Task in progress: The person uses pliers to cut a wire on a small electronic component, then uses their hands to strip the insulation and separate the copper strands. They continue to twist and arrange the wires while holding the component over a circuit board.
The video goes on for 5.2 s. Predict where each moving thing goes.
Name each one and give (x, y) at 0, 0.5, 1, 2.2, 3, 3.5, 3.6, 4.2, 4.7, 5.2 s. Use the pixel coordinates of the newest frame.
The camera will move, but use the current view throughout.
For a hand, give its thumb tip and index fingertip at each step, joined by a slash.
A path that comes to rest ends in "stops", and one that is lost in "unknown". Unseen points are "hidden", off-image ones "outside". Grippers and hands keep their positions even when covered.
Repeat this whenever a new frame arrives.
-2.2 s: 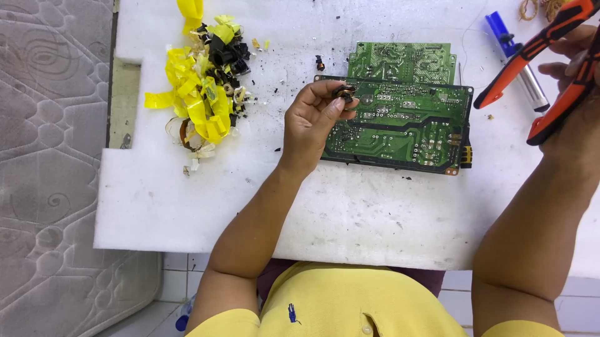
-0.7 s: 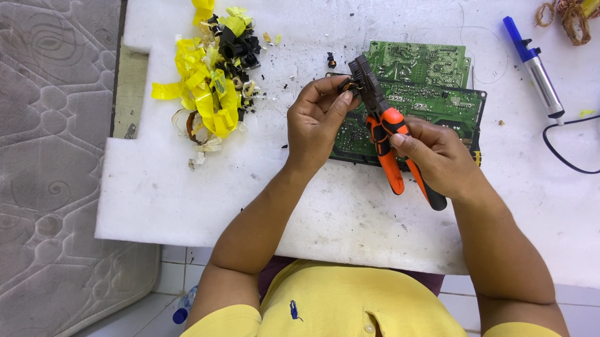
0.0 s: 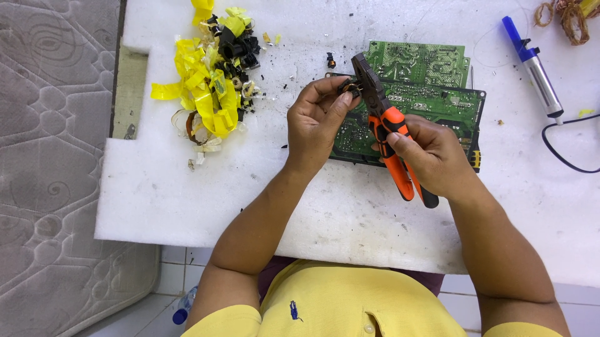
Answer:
orange and black pliers: (388, 126) (379, 134) (384, 136) (398, 134) (405, 134) (396, 132) (393, 134) (420, 142) (454, 175) (552, 106)
small black component with copper wire coil: (351, 87) (337, 105) (337, 112) (357, 105) (349, 98) (340, 92) (340, 92) (348, 96) (323, 88) (348, 93)
left hand: (347, 97)/(346, 80) (368, 113)/(356, 94) (371, 122)/(359, 100) (366, 115)/(352, 93) (350, 101)/(352, 90) (332, 87)/(342, 83) (332, 88)/(343, 84) (339, 93)/(353, 92) (329, 82)/(332, 82) (352, 107)/(348, 82)
right hand: (386, 135)/(388, 154) (370, 154)/(389, 159) (345, 173)/(371, 116) (376, 151)/(377, 146) (374, 147)/(370, 154) (391, 140)/(365, 131) (386, 144)/(367, 137) (414, 129)/(381, 116) (431, 176)/(407, 157) (543, 98)/(531, 94)

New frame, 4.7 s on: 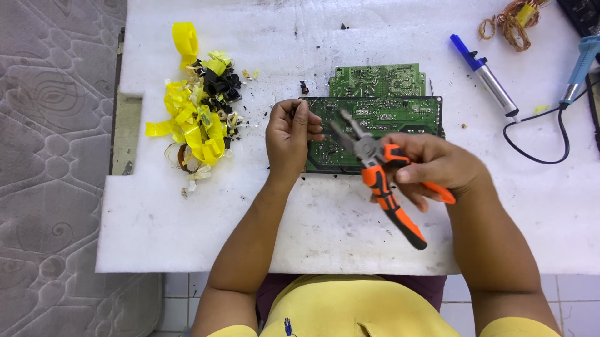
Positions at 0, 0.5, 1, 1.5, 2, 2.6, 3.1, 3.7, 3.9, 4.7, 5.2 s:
orange and black pliers: (384, 169) (489, 107) (472, 105) stops
small black component with copper wire coil: (296, 112) (315, 114) (345, 125) (355, 131) (352, 132) (349, 138) (341, 129) (354, 135) (357, 137) (351, 135) (358, 147)
left hand: (300, 106)/(304, 106) (322, 126)/(313, 105) (336, 134)/(336, 116) (357, 149)/(347, 118) (348, 142)/(349, 122) (352, 144)/(352, 127) (342, 135)/(338, 119) (352, 143)/(356, 127) (350, 142)/(359, 130) (348, 141)/(353, 127) (352, 147)/(365, 137)
right hand: (397, 179)/(375, 165) (497, 101)/(488, 99) (477, 97)/(492, 84) (363, 142)/(363, 119) (368, 139)/(365, 122) (350, 160)/(357, 137) (361, 144)/(364, 142) (365, 140)/(362, 137) (364, 141)/(366, 142) (364, 136)/(367, 137) (367, 140)/(367, 138)

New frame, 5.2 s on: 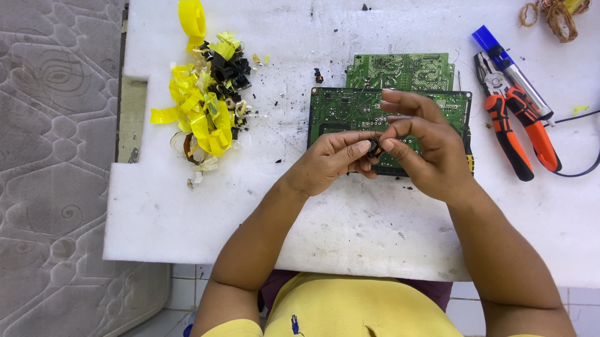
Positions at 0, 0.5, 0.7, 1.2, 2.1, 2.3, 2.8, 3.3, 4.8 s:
small black component with copper wire coil: (373, 147) (373, 147) (370, 147) (371, 149) (375, 150) (376, 152) (375, 152) (372, 139) (373, 134)
left hand: (366, 146)/(381, 134) (361, 146)/(380, 139) (361, 143)/(380, 138) (361, 146)/(381, 138) (366, 148)/(385, 136) (366, 149)/(385, 138) (369, 144)/(387, 133) (368, 144)/(381, 116) (366, 139)/(374, 130)
right hand: (384, 140)/(384, 139) (389, 135)/(384, 142) (394, 132)/(381, 132) (387, 147)/(382, 142) (388, 141)/(385, 145) (386, 140)/(384, 142) (379, 143)/(377, 145) (379, 146)/(384, 129) (383, 140)/(387, 138)

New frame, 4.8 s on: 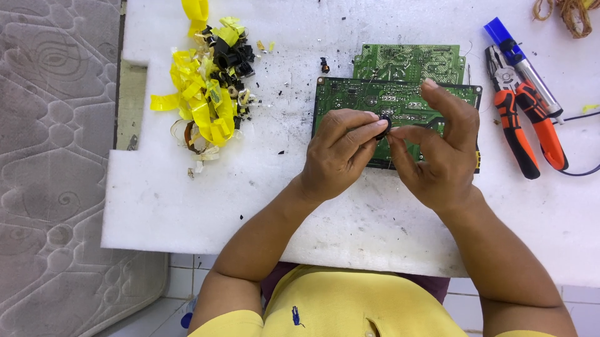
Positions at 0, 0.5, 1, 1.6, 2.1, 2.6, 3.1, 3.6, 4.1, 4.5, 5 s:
small black component with copper wire coil: (382, 127) (378, 129) (375, 124) (369, 125) (372, 126) (367, 124) (366, 123) (368, 121) (367, 118) stops
left hand: (375, 132)/(384, 123) (379, 138)/(380, 119) (377, 136)/(382, 110) (377, 134)/(379, 111) (379, 136)/(379, 105) (370, 130)/(378, 107) (370, 130)/(375, 108) (369, 125)/(375, 105) (367, 123)/(374, 103) (366, 124)/(371, 105) (368, 123)/(369, 102)
right hand: (393, 133)/(397, 131) (396, 130)/(397, 127) (384, 144)/(386, 139) (392, 141)/(385, 132) (400, 144)/(388, 130) (390, 131)/(383, 122) (387, 138)/(382, 129) (387, 140)/(376, 115) (382, 141)/(375, 112) (380, 143)/(373, 117) (386, 139)/(378, 117)

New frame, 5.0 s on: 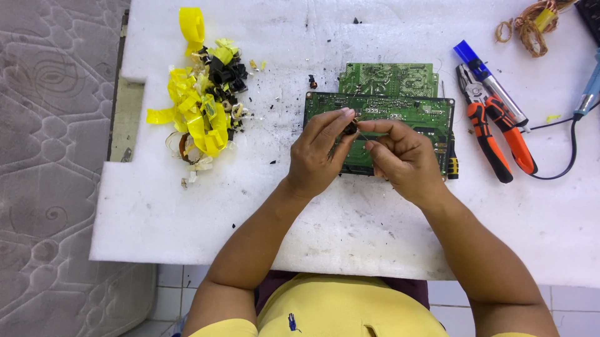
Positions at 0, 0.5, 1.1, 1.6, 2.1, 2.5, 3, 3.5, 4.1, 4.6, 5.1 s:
small black component with copper wire coil: (350, 127) (351, 122) (400, 81) (389, 110) (376, 119) (366, 118) (369, 122) (370, 119) (370, 120) stops
left hand: (355, 133)/(354, 112) (356, 134)/(351, 103) (355, 134)/(355, 100) (387, 127)/(396, 102) (369, 120)/(392, 122) (364, 118)/(383, 106) (369, 125)/(386, 107) (374, 129)/(382, 108) (376, 131)/(374, 108) (373, 127)/(372, 107) (366, 127)/(369, 107)
right hand: (372, 147)/(364, 127) (379, 120)/(374, 120) (418, 87)/(412, 81) (415, 107)/(407, 99) (402, 110)/(396, 105) (388, 119)/(384, 102) (386, 122)/(383, 114) (395, 115)/(400, 106) (380, 127)/(388, 111) (385, 120)/(387, 111) (381, 120)/(380, 122)

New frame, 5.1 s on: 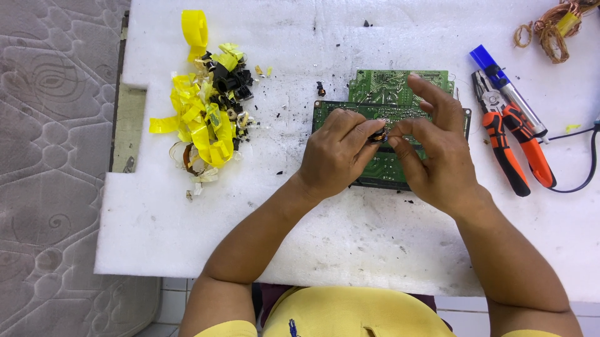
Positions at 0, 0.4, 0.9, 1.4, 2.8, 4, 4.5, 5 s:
left hand: (376, 138)/(380, 120) (379, 135)/(381, 117) (384, 148)/(387, 123) (386, 148)/(389, 127) (384, 147)/(391, 129) (383, 141)/(386, 121) (384, 141)/(388, 112) (392, 151)/(391, 132)
right hand: (394, 135)/(393, 138) (393, 136)/(391, 132) (408, 137)/(396, 126) (397, 141)/(399, 130) (391, 145)/(396, 133) (409, 130)/(407, 124) (402, 126)/(404, 120) (407, 128)/(404, 130)

